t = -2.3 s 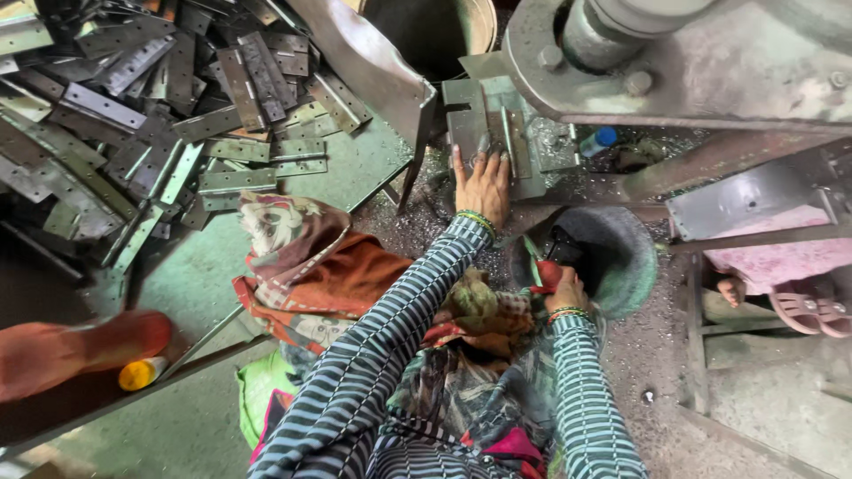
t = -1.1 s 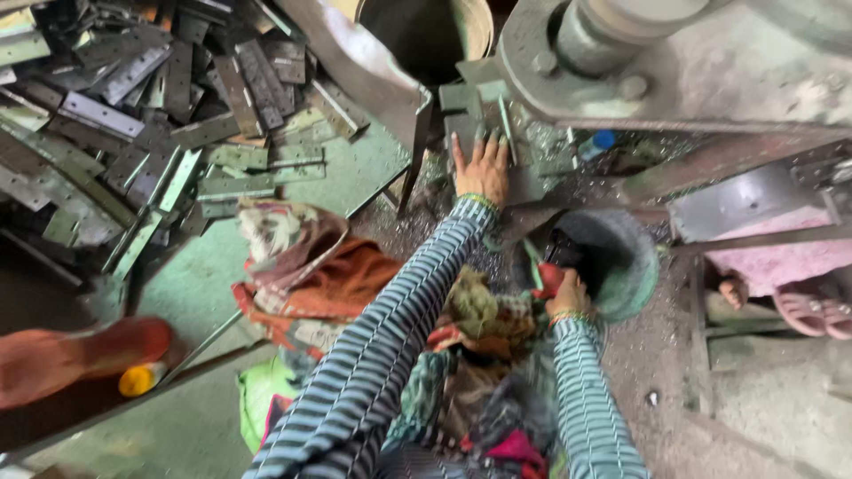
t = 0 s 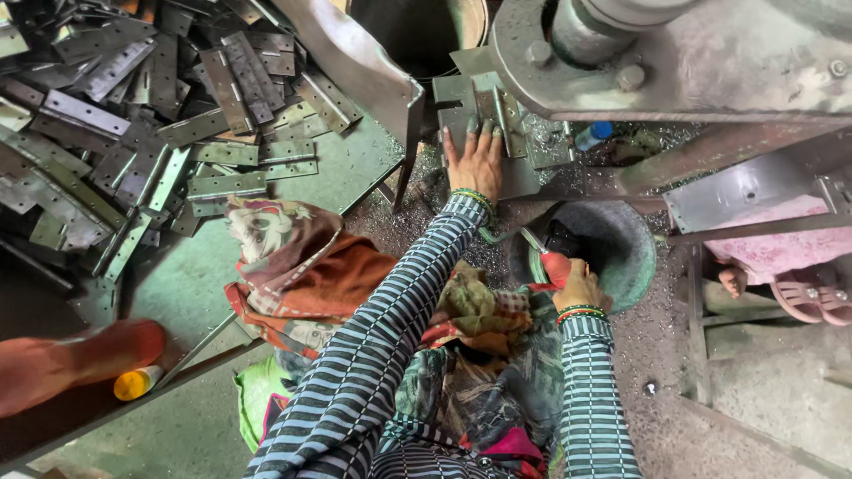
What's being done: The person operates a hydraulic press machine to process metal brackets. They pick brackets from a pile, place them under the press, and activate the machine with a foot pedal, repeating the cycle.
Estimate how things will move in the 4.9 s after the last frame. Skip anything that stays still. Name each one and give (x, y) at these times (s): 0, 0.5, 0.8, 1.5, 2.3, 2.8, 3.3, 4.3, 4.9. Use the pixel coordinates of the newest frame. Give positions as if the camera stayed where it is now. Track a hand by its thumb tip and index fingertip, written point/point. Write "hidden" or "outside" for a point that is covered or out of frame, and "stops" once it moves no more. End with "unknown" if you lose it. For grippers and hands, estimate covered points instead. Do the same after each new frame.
steel hinge bracket: (502, 122) (503, 123) (501, 123) (500, 123) (500, 121) (502, 121) (504, 120) (495, 102) (494, 107)
left hand: (490, 161)/(496, 131) (493, 161)/(497, 133) (491, 168)/(495, 138) (490, 166)/(493, 135) (489, 171)/(493, 137) (493, 166)/(498, 133) (492, 168)/(499, 137) (482, 143)/(491, 113) (476, 141)/(489, 106)
right hand: (560, 293)/(575, 267) (557, 290)/(569, 265) (553, 294)/(569, 270) (556, 291)/(570, 267) (550, 295)/(567, 271) (562, 290)/(576, 263) (560, 290)/(574, 262) (541, 289)/(556, 262) (541, 294)/(556, 264)

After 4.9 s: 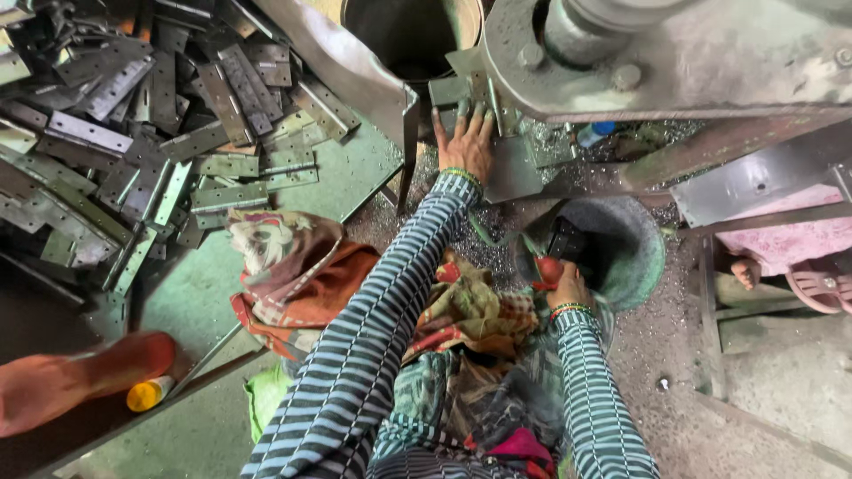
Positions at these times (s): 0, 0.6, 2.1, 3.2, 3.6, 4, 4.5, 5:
steel hinge bracket: (494, 106) (501, 122) stops
red oil can with spout: (550, 271) hidden (559, 270) (559, 270) (559, 270) (559, 270) (566, 265) (566, 263)
left hand: (477, 142)/(489, 106) (508, 188)/(495, 142) (505, 202)/(500, 155) (508, 193)/(501, 158) (508, 191)/(501, 157) (508, 194)/(501, 156) (527, 214)/(510, 176) (525, 176)/(501, 130)

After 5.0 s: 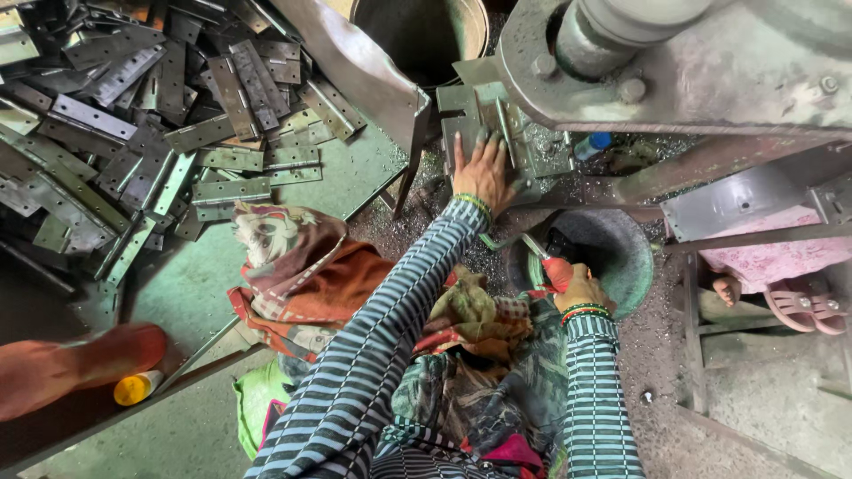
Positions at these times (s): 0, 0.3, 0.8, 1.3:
steel hinge bracket: (505, 133) (517, 186) (527, 172) (511, 179)
left hand: (522, 185)/(500, 140) (517, 233)/(514, 192) (522, 188)/(525, 161) (520, 225)/(506, 177)

